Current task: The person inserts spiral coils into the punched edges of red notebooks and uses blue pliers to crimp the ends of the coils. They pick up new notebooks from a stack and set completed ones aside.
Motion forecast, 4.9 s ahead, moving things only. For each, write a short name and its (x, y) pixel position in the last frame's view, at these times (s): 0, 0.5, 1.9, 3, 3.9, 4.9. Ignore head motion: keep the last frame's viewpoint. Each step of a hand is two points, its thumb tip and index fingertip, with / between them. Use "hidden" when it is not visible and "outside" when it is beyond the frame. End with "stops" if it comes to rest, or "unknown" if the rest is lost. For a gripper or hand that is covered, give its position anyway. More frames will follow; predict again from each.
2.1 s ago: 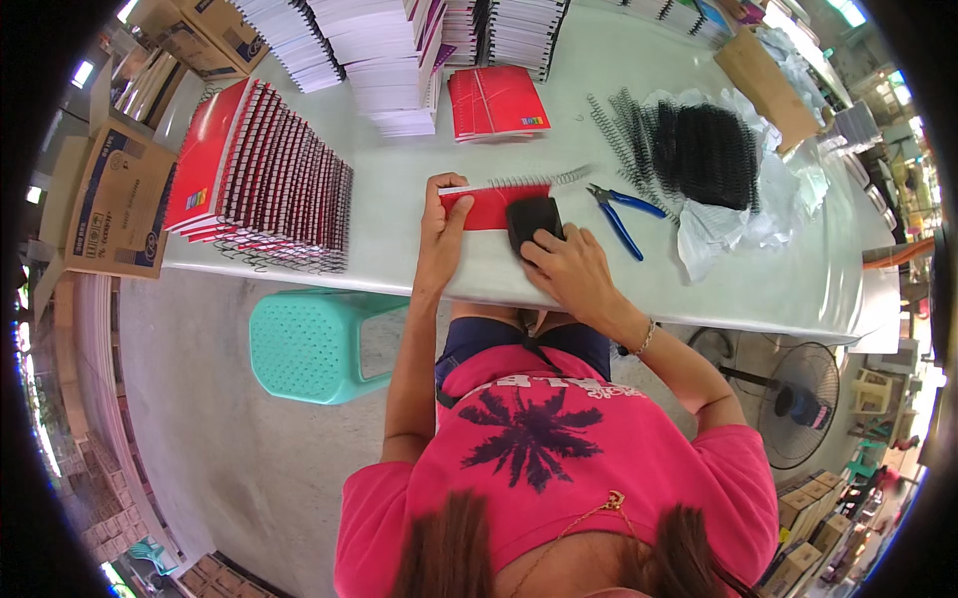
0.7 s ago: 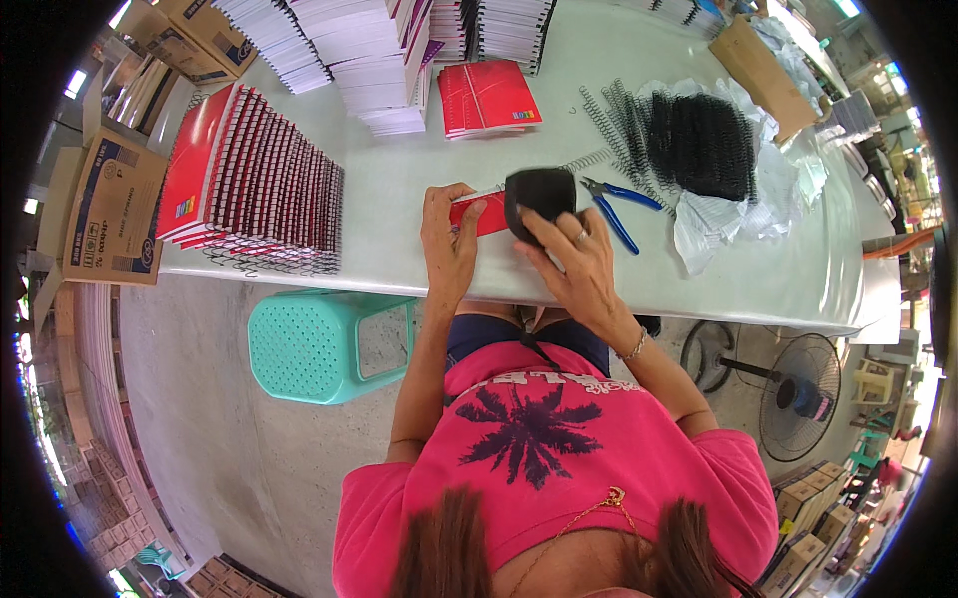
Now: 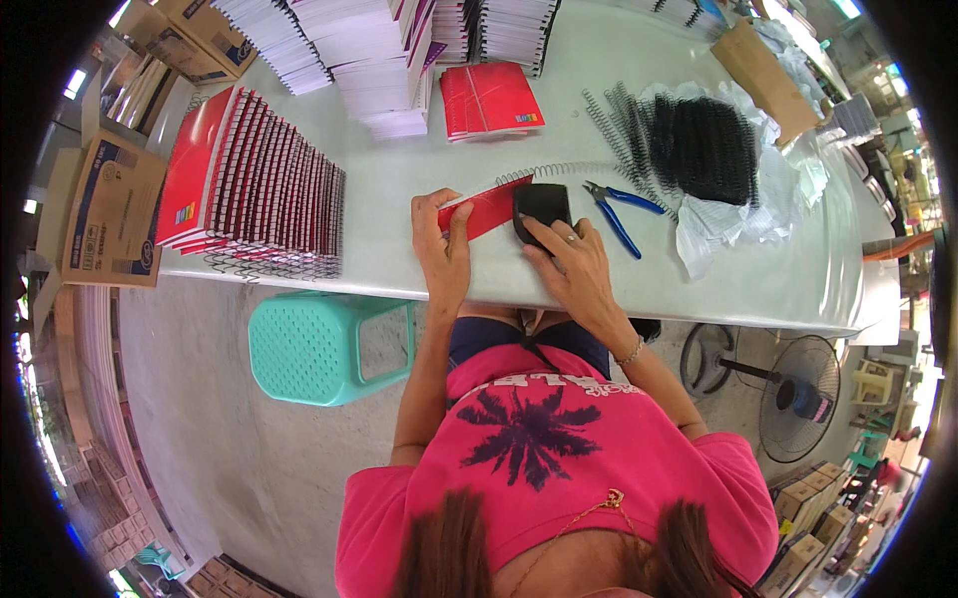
red notebook: (486, 208) (483, 207) (495, 225) stops
curved black rubber pad: (540, 212) (547, 193) (564, 175) stops
black spiral coil: (557, 169) (508, 175) (590, 214) (592, 221) (596, 225) (598, 232)
left hand: (464, 204)/(453, 199) (462, 203)/(451, 198) (473, 221)/(462, 209) (475, 222)/(464, 211) stops
right hand: (531, 250)/(526, 218) (530, 237)/(528, 198) (558, 214)/(551, 209) (562, 220)/(559, 208) (567, 225)/(569, 215) (565, 229)/(570, 217)

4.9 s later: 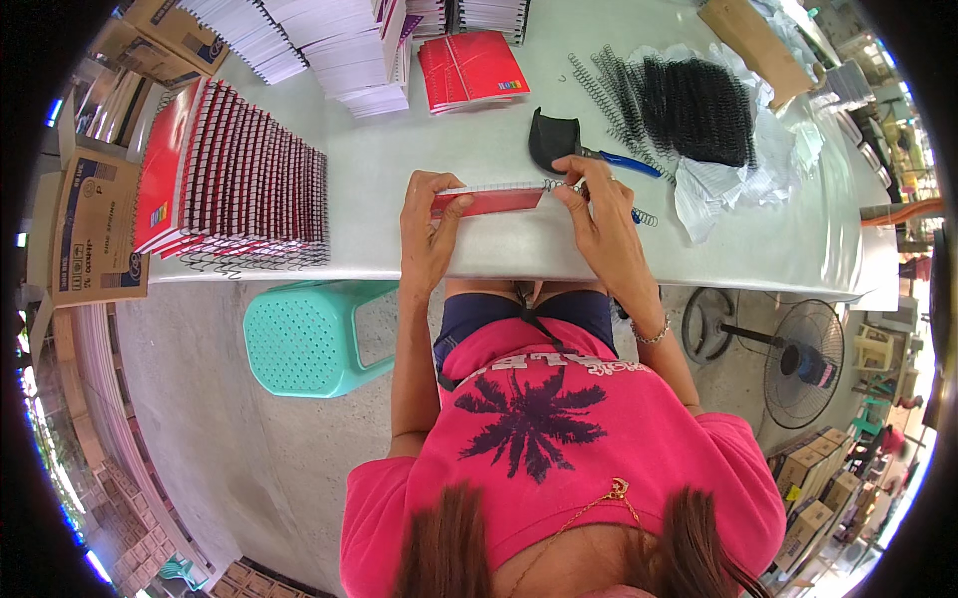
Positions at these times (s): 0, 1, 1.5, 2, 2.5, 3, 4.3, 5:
red notebook: (489, 200) (489, 202) (490, 197) (475, 194) (403, 175) stops
black spiral coil: (594, 197) (593, 199) (594, 190) (620, 190) (646, 219) (636, 238) (640, 216) (632, 211)
left hand: (468, 197)/(457, 187) (468, 198)/(457, 188) (468, 198)/(457, 188) (450, 184)/(439, 182) (377, 169)/(364, 171) (384, 168)/(364, 157) (598, 202)/(600, 186) (603, 197)/(601, 191)
right hand: (560, 196)/(564, 183) (556, 198)/(557, 182) (559, 189)/(560, 176) (592, 181)/(597, 160) (631, 189)/(629, 174) (633, 189)/(606, 186) (638, 202)/(642, 178) (616, 217)/(623, 193)

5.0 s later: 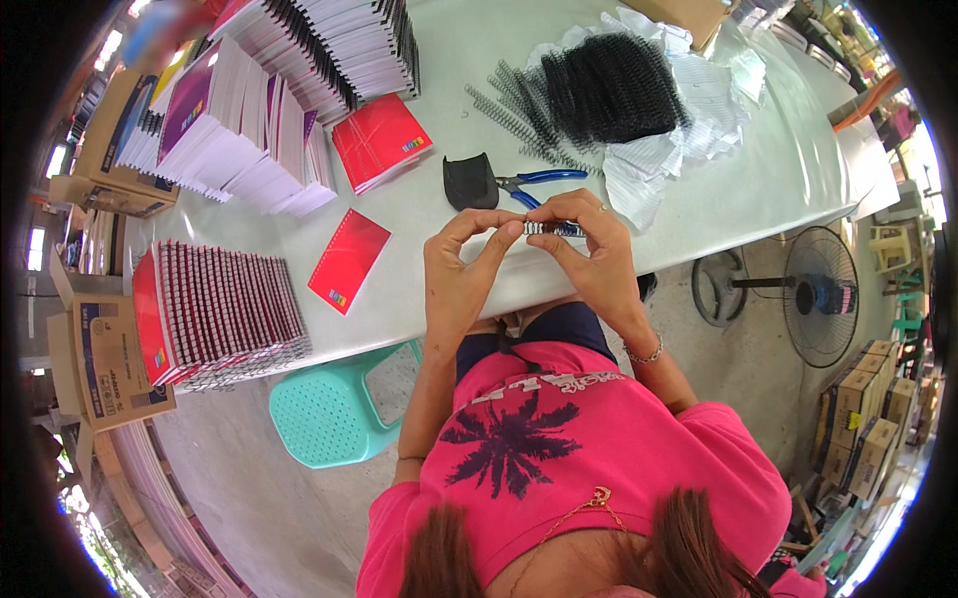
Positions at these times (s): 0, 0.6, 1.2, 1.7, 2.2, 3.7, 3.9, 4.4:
black spiral coil: (551, 229) (599, 204) hidden hidden hidden hidden hidden hidden
left hand: (516, 227)/(516, 220) (514, 236)/(511, 234) (494, 257)/(493, 254) (488, 260)/(489, 256) (499, 262)/(500, 256) (501, 259)/(500, 254) (510, 256)/(510, 249) (421, 214)/(415, 201)
right hand: (537, 241)/(535, 216) (600, 215)/(595, 194) (713, 92)/(715, 79) (682, 92)/(681, 82) (646, 91)/(642, 78) (670, 107)/(678, 81) (694, 87)/(709, 60) (498, 108)/(490, 103)

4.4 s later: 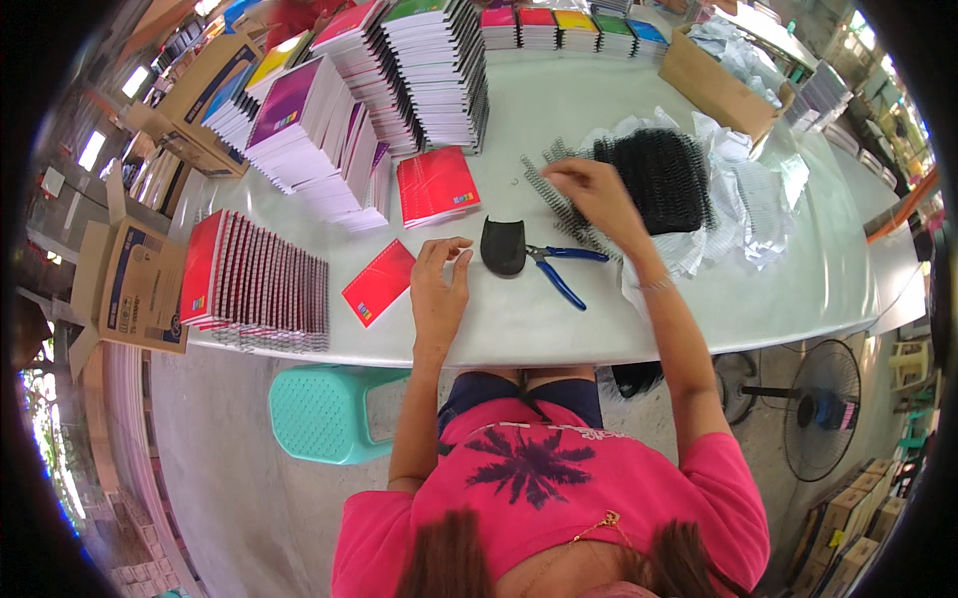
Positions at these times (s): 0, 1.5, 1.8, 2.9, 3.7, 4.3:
red notebook: (380, 281) (456, 288) (463, 290) (458, 286) (448, 285) (445, 285)
black spiral coil: hidden hidden (707, 170) (683, 194) (555, 286) (544, 289)
left hand: (462, 256)/(461, 244) (449, 289)/(454, 271) (453, 293)/(458, 271) (491, 283)/(466, 270) (487, 288)/(476, 274) (486, 287)/(476, 271)
right hand: (552, 180)/(548, 174) (697, 169)/(707, 158) (698, 177)/(708, 171) (667, 204)/(659, 182) (525, 285)/(529, 268) (508, 285)/(510, 273)

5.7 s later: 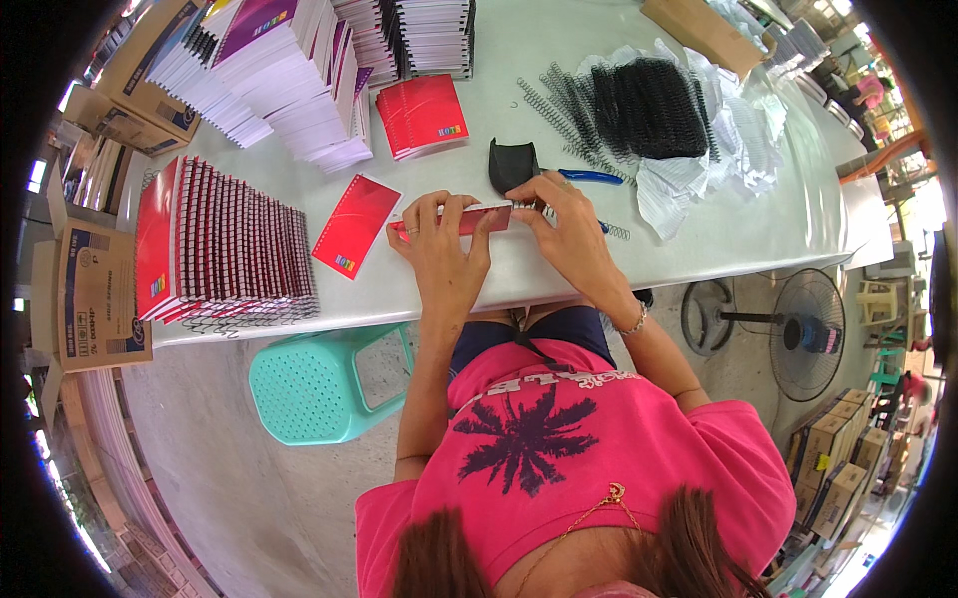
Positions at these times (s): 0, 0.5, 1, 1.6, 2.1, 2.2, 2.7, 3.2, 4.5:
red notebook: (452, 223) (453, 223) (454, 225) (458, 244) (460, 240) (460, 240) (466, 235) stops
curved black rubber pad: (512, 166) (512, 166) (512, 166) (512, 166) (512, 166) (512, 166) (512, 166) (512, 166) (536, 230)
black spiral coil: (569, 218) (581, 202) (580, 246) (564, 233) (568, 222) (572, 224) (569, 216) (543, 244) (549, 258)
left hand: (489, 217)/(472, 203) (488, 219)/(471, 204) (492, 220)/(473, 208) (497, 245)/(477, 231) (497, 242)/(483, 226) (496, 240)/(483, 223) (490, 236)/(464, 217) (485, 248)/(432, 224) (498, 254)/(442, 211)
right hand: (521, 215)/(514, 196) (523, 204)/(521, 192) (632, 232)/(644, 220) (553, 238)/(554, 223) (540, 235)/(533, 221) (540, 235)/(531, 223) (529, 223)/(527, 215) (526, 226)/(522, 210) (577, 248)/(547, 233)

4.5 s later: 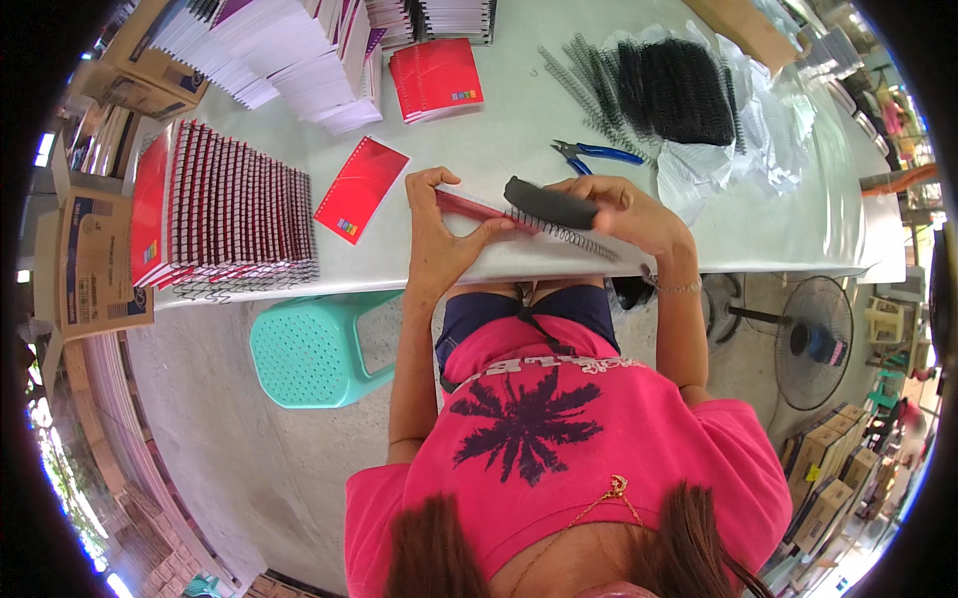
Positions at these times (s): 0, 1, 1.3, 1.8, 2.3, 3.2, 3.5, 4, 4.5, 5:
red notebook: (479, 209) (476, 211) (477, 210) (482, 211) (479, 209) (500, 185) (501, 182) (506, 179) (477, 185) (79, 166)
curved black rubber pad: (549, 203) (527, 181) (528, 202) (504, 187) (487, 194) (483, 152) stops
blue-handled pliers: (590, 155) (590, 155) (590, 155) (590, 155) (590, 155) (597, 167) (499, 233) (473, 238) (564, 206) (594, 170)
black spiral coil: (561, 233) (557, 239) (540, 234) (526, 225) (522, 225) (507, 161) (507, 165) (507, 163) (475, 152) hidden
left hand: (508, 225)/(452, 177) (505, 234)/(441, 164) (507, 228)/(443, 163) (506, 227)/(449, 162) (507, 228)/(451, 161) (462, 190)/(453, 178) (465, 198)/(459, 186) (457, 210)/(458, 186) (444, 206)/(427, 184) unknown
right hand: (592, 226)/(560, 207) (540, 223)/(544, 196) (547, 227)/(532, 205) (530, 205)/(517, 190) (519, 219)/(506, 192) (579, 170)/(596, 136) (504, 246)/(504, 205) (478, 248)/(476, 211) (546, 207)/(546, 189) (583, 173)/(588, 152)

